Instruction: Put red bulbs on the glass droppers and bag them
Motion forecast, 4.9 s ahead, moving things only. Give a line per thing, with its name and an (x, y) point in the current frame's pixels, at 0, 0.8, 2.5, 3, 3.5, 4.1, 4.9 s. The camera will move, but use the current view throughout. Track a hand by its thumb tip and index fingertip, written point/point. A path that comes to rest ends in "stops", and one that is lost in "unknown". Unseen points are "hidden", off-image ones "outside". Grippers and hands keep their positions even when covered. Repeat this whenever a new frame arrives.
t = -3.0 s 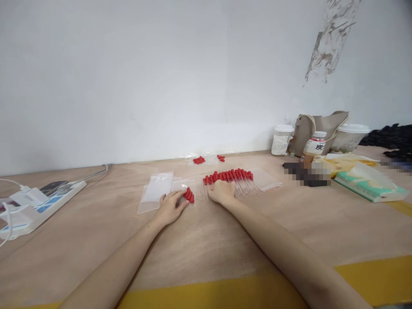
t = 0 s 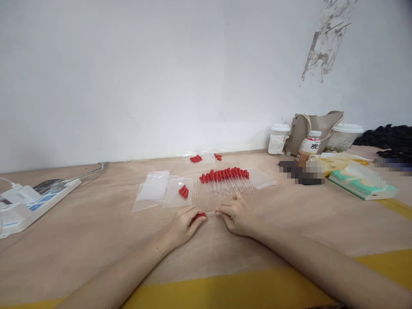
red rubber bulb: (182, 189) (182, 189) hidden (174, 185) (190, 181) (198, 204) (197, 208)
clear glass dropper tube: hidden hidden hidden (224, 193) (225, 194) (211, 205) (209, 205)
left hand: (204, 217)/(205, 218) (197, 210)/(203, 205) (185, 199)/(186, 188) (183, 187)/(179, 189) (187, 186)/(188, 190) (199, 207)/(203, 206) (201, 210)/(201, 212)
right hand: (220, 212)/(218, 217) (213, 214)/(215, 218) (198, 185)/(202, 186) (230, 197)/(228, 201) (229, 197)/(223, 197) (218, 207)/(216, 214) (218, 203)/(212, 206)

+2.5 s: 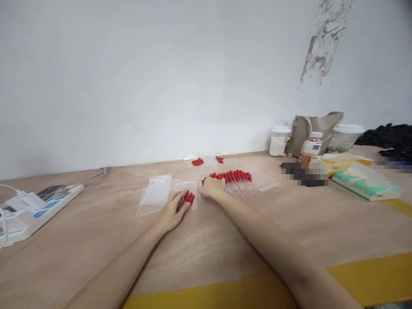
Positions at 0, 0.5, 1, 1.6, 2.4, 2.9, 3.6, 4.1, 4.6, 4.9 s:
red rubber bulb: hidden (177, 189) (194, 185) (203, 208) (202, 212) (202, 215) (201, 212) hidden hidden hidden
clear glass dropper tube: hidden (227, 195) (229, 197) (216, 208) (213, 208) (213, 213) (210, 212) (221, 189) hidden hidden
left hand: (188, 203)/(190, 192) (186, 190)/(182, 192) (191, 190)/(191, 193) (203, 210)/(207, 209) (206, 213)/(206, 216) (206, 215)/(206, 216) (206, 213)/(205, 214) (190, 198)/(192, 192) (192, 200)/(195, 196) (187, 197)/(191, 195)
right hand: (201, 188)/(205, 189) (234, 200)/(232, 204) (233, 200)/(227, 199) (223, 210)/(221, 218) (222, 206)/(216, 209) (224, 211)/(220, 215) (217, 212)/(215, 217) (222, 190)/(225, 198) (209, 184)/(213, 187) (207, 184)/(211, 188)

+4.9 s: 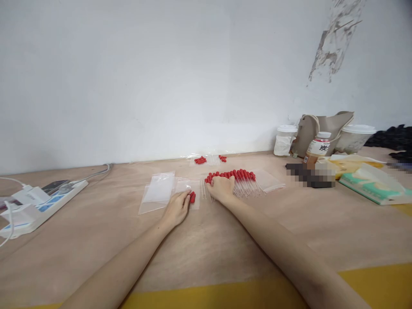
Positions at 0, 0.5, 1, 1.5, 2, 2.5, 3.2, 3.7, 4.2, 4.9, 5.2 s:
red rubber bulb: (191, 197) (187, 192) (198, 196) (204, 204) (204, 204) (208, 211) (207, 213) (209, 200) hidden hidden hidden
clear glass dropper tube: hidden hidden (224, 191) (218, 202) (214, 204) (217, 209) (216, 212) (218, 205) (235, 182) hidden hidden
left hand: (190, 196)/(193, 193) (185, 195)/(188, 192) (196, 199)/(201, 194) (203, 206)/(205, 205) (205, 206)/(208, 206) (209, 211)/(212, 215) (211, 213)/(212, 214) (201, 206)/(204, 196) (199, 204)/(200, 197) (186, 200)/(191, 197) (186, 199)/(188, 192)
right hand: (209, 183)/(213, 187) (205, 189)/(205, 189) (232, 193)/(225, 191) (227, 203)/(223, 205) (224, 206)/(220, 208) (226, 206)/(220, 209) (222, 211)/(223, 217) (226, 206)/(225, 210) (236, 180)/(239, 187) (203, 187)/(205, 189) (203, 189)/(203, 190)

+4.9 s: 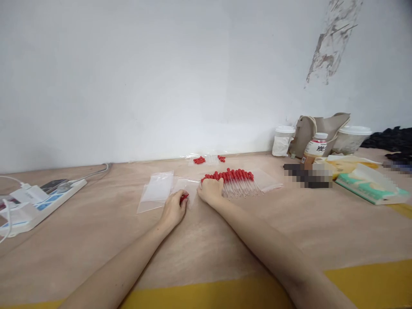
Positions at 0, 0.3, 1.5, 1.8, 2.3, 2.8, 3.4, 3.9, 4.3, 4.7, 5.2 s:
red rubber bulb: (184, 197) (184, 196) (203, 206) (204, 211) (205, 213) (200, 204) hidden hidden hidden hidden hidden
clear glass dropper tube: (193, 181) (191, 180) (213, 205) (213, 208) (214, 212) (214, 206) hidden hidden hidden hidden hidden
clear zip bag: (185, 190) (185, 190) (185, 190) (185, 190) (185, 190) (185, 190) (185, 190) (184, 191) (188, 206) (214, 229) (210, 231)
left hand: (185, 199)/(189, 196) (185, 199)/(187, 192) (204, 208)/(208, 208) (206, 211)/(208, 213) (208, 214)/(209, 216) (200, 205)/(201, 203) (190, 202)/(189, 194) (185, 198)/(188, 195) (187, 204)/(196, 197) (201, 243)/(213, 222) (206, 240)/(217, 222)
right hand: (201, 187)/(204, 189) (202, 189)/(201, 190) (223, 206)/(214, 205) (225, 207)/(215, 207) (219, 211)/(216, 216) (222, 207)/(223, 210) (229, 181)/(234, 189) (235, 230)/(221, 213) (235, 227)/(224, 211) (238, 216)/(230, 215) (239, 232)/(228, 221)

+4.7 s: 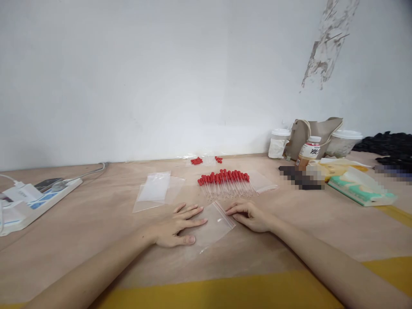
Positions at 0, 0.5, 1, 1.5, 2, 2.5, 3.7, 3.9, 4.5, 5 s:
clear zip bag: (207, 227) (204, 231) (203, 230) (210, 222) (213, 219) stops
glass dropper with red bulb: hidden hidden hidden hidden hidden (228, 177) (229, 205) (225, 210) (214, 218) (214, 218)
left hand: (195, 243)/(208, 222) (200, 240)/(212, 222) (202, 241)/(214, 222) (201, 233)/(210, 216) (195, 231)/(202, 213) (198, 231)/(207, 216) (200, 233)/(207, 212) unknown
right hand: (233, 216)/(225, 216) (233, 232)/(223, 221) (233, 245)/(221, 232) (234, 252)/(221, 235) (240, 235)/(237, 232) (225, 170)/(227, 169) (242, 204)/(245, 203) (240, 209)/(240, 207) (236, 197)/(235, 201) (219, 171)/(222, 172)

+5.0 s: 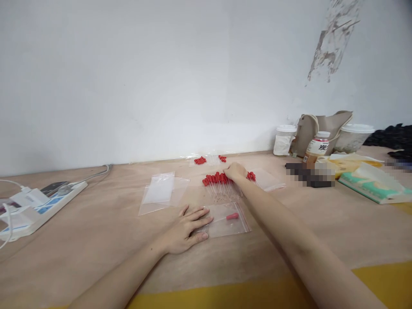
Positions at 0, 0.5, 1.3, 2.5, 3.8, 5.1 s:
glass dropper with red bulb: (229, 180) (257, 192) (229, 214) (223, 224) stops
glass dropper with red bulb: hidden hidden hidden hidden (239, 173) (232, 213)
right hand: (224, 170)/(227, 171) (264, 177)/(264, 182) (241, 211)/(241, 205) (237, 222)/(241, 227) (237, 175)/(240, 182) (242, 212)/(243, 209)

